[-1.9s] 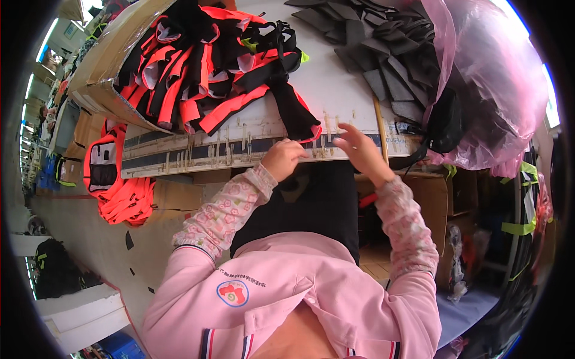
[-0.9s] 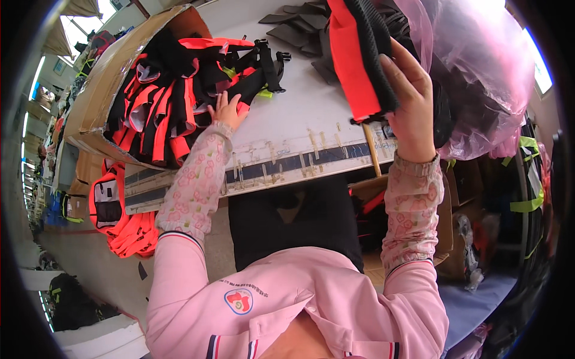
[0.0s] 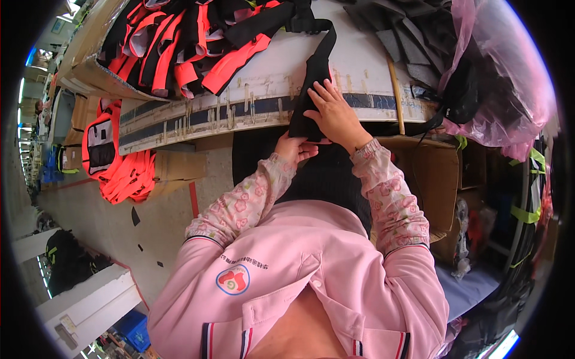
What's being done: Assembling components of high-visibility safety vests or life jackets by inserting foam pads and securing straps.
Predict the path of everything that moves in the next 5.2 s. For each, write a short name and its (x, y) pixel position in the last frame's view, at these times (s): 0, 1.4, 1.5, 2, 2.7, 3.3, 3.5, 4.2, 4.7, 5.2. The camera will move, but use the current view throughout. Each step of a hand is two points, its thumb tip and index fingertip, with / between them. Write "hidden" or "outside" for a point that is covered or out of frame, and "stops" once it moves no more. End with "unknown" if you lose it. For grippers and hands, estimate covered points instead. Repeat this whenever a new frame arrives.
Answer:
orange and black pouch with strap: (312, 97) (314, 98) (315, 98) (325, 93) (321, 96) (322, 95) (324, 95) (320, 100) (321, 97) (329, 94)
wooden stick: (396, 94) (396, 94) (396, 94) (396, 94) (393, 90) (351, 137) (360, 170) (335, 149) (325, 142) (338, 140)
left hand: (303, 133)/(310, 132) (315, 125)/(327, 127) (317, 125)/(329, 127) (317, 125)/(325, 124) (320, 123)/(330, 122) (323, 125)/(333, 123) (325, 124)/(336, 126) (327, 130)/(334, 136) (331, 136)/(334, 136) (327, 124)/(335, 129)

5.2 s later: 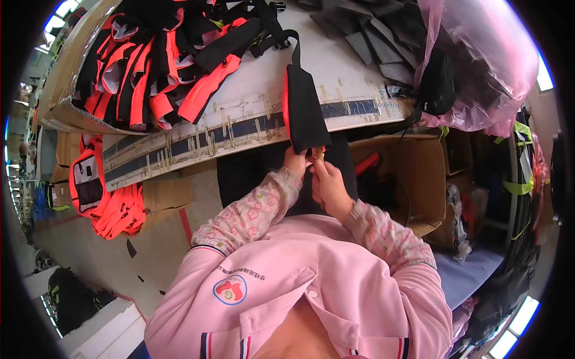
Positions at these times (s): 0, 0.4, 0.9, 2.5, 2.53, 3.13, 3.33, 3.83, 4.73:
orange and black pouch with strap: (305, 109) (297, 110) (296, 110) (289, 101) (289, 102) (305, 86) (310, 92) (303, 103) (305, 109)
wooden stick: (319, 154) (317, 156) (330, 180) (361, 74) stops
gray foam pad: hidden hidden hidden (354, 8) (350, 7) (331, 141) (321, 135) (305, 146) hidden
left hand: (307, 139)/(315, 142) (303, 143)/(310, 143) (302, 143)/(310, 143) (298, 138)/(304, 136) (299, 137)/(304, 136) (313, 111)/(325, 112) (307, 114)/(325, 112) (297, 134)/(306, 128) (309, 152)/(308, 136)
right hand: (318, 166)/(313, 177) (317, 168)/(313, 178) (345, 216)/(347, 225) (356, 25)/(353, 19) (354, 22)/(353, 18) (368, 172)/(349, 163) (339, 164)/(323, 142) (319, 157)/(312, 138) (303, 156)/(305, 159)

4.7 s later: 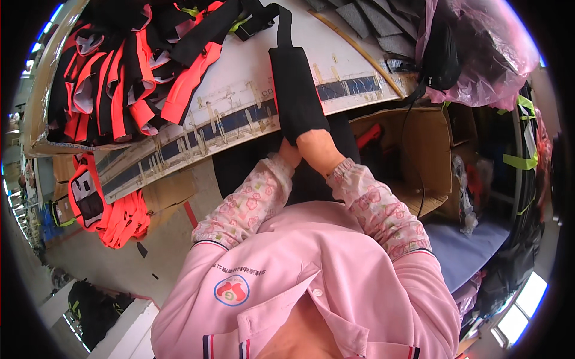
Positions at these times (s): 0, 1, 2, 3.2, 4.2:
orange and black pouch with strap: (296, 92) (284, 89) (286, 88) (288, 109) (327, 88)
left hand: (307, 137)/(303, 120) (296, 133)/(292, 121) (293, 123)/(299, 119) (305, 139)/(306, 146) (280, 86)/(293, 70)
right hand: (300, 144)/(302, 147) (283, 138)/(286, 140) (303, 139)/(290, 119) (260, 90)/(274, 56) (373, 115)/(364, 100)

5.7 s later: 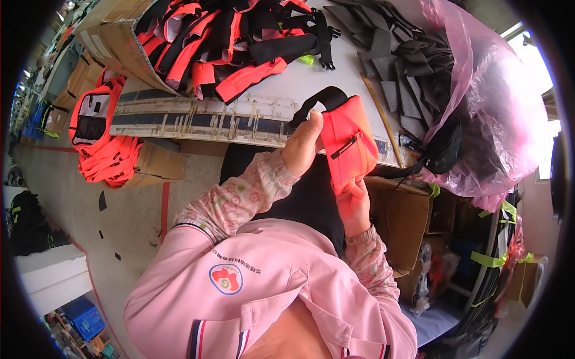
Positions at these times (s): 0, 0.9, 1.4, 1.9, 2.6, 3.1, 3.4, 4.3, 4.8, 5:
orange and black pouch with strap: (347, 144) (380, 213) hidden hidden hidden hidden hidden hidden hidden hidden
orange and black pouch with strap: (250, 78) (256, 76) (328, 142) (324, 135) (327, 131) (325, 132) stops
wooden stick: (384, 118) (384, 118) (384, 118) (384, 118) (384, 118) (384, 118) (384, 118) (384, 118) (382, 120) (356, 144)
left hand: (314, 111)/(343, 124) (243, 92)/(244, 74) (314, 152)/(327, 157) (319, 167)/(322, 164) (314, 155)/(320, 158) (313, 161)/(323, 161) (317, 153)/(323, 154) (311, 156)/(319, 156) (313, 159)/(320, 156) (313, 162)/(318, 155)
right hand: (353, 178)/(352, 165) (413, 212)/(413, 196) (322, 132)/(336, 112) (318, 130)/(330, 108) (340, 167)/(337, 138) (334, 168)/(333, 141) (332, 167)/(333, 141) (348, 118)/(358, 101) (392, 154)/(393, 149) (385, 194)/(383, 190)

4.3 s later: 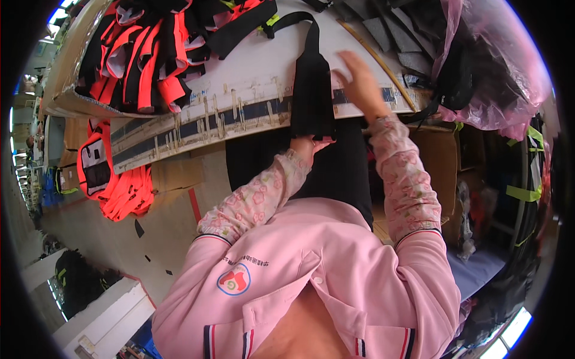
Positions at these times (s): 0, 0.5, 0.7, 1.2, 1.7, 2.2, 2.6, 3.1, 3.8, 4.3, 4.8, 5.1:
orange and black pouch with strap: (313, 96) (314, 96) (315, 97) (319, 97) (316, 94) (317, 94) (316, 94) (314, 91) (289, 70) (301, 82) (304, 83) (305, 76)
wooden stick: (381, 64) (376, 63) (352, 101) (354, 166) (326, 141) (324, 146) (324, 143) (328, 138) (330, 143) (379, 48) (391, 73) (391, 73)
gray foam pad: hidden hidden hidden hidden hidden hidden hidden (377, 30) (377, 30) (377, 30) (367, 19) (386, 71)
left hand: (313, 125)/(321, 122) (315, 127)/(322, 121) (316, 130)/(320, 121) (320, 129)/(325, 125) (323, 131)/(327, 139) (323, 128)/(331, 130) (323, 133)/(330, 138) (317, 125)/(325, 129) (292, 100)/(294, 101) (307, 114)/(312, 117) (309, 116)/(314, 119) (311, 104)/(319, 103)
right hand: (336, 73)/(341, 51) (400, 97)/(400, 92) (402, 148)/(398, 144) (382, 201)/(376, 215) (326, 137)/(322, 150) (334, 174)/(328, 189) (325, 151)/(321, 163) (327, 145)/(323, 155) (366, 180)/(365, 180) (378, 48)/(380, 42) (388, 29)/(388, 23) (446, 103)/(435, 75)

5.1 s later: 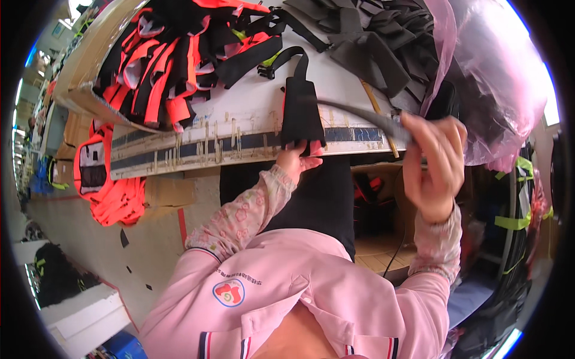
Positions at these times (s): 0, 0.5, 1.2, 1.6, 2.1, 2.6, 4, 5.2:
orange and black pouch with strap: (302, 114) (309, 107) (314, 129) (313, 129) (312, 133) (303, 128) (304, 125) (301, 132)
gray foam pad: (368, 117) (330, 170) hidden hidden hidden hidden hidden hidden
left hand: (304, 140)/(312, 140) (315, 129)/(326, 128) (323, 169)/(323, 165) (317, 173)/(315, 167) (312, 175)/(310, 159) (305, 167)/(305, 156) (299, 154)/(309, 158) (305, 171)/(305, 172)
right hand: (420, 144)/(410, 120) (362, 196)/(349, 187) (324, 168)/(324, 166) (312, 176)/(312, 173) (306, 177)/(306, 174) (299, 164)/(298, 158) (311, 173)/(306, 153) (300, 159)/(306, 131)

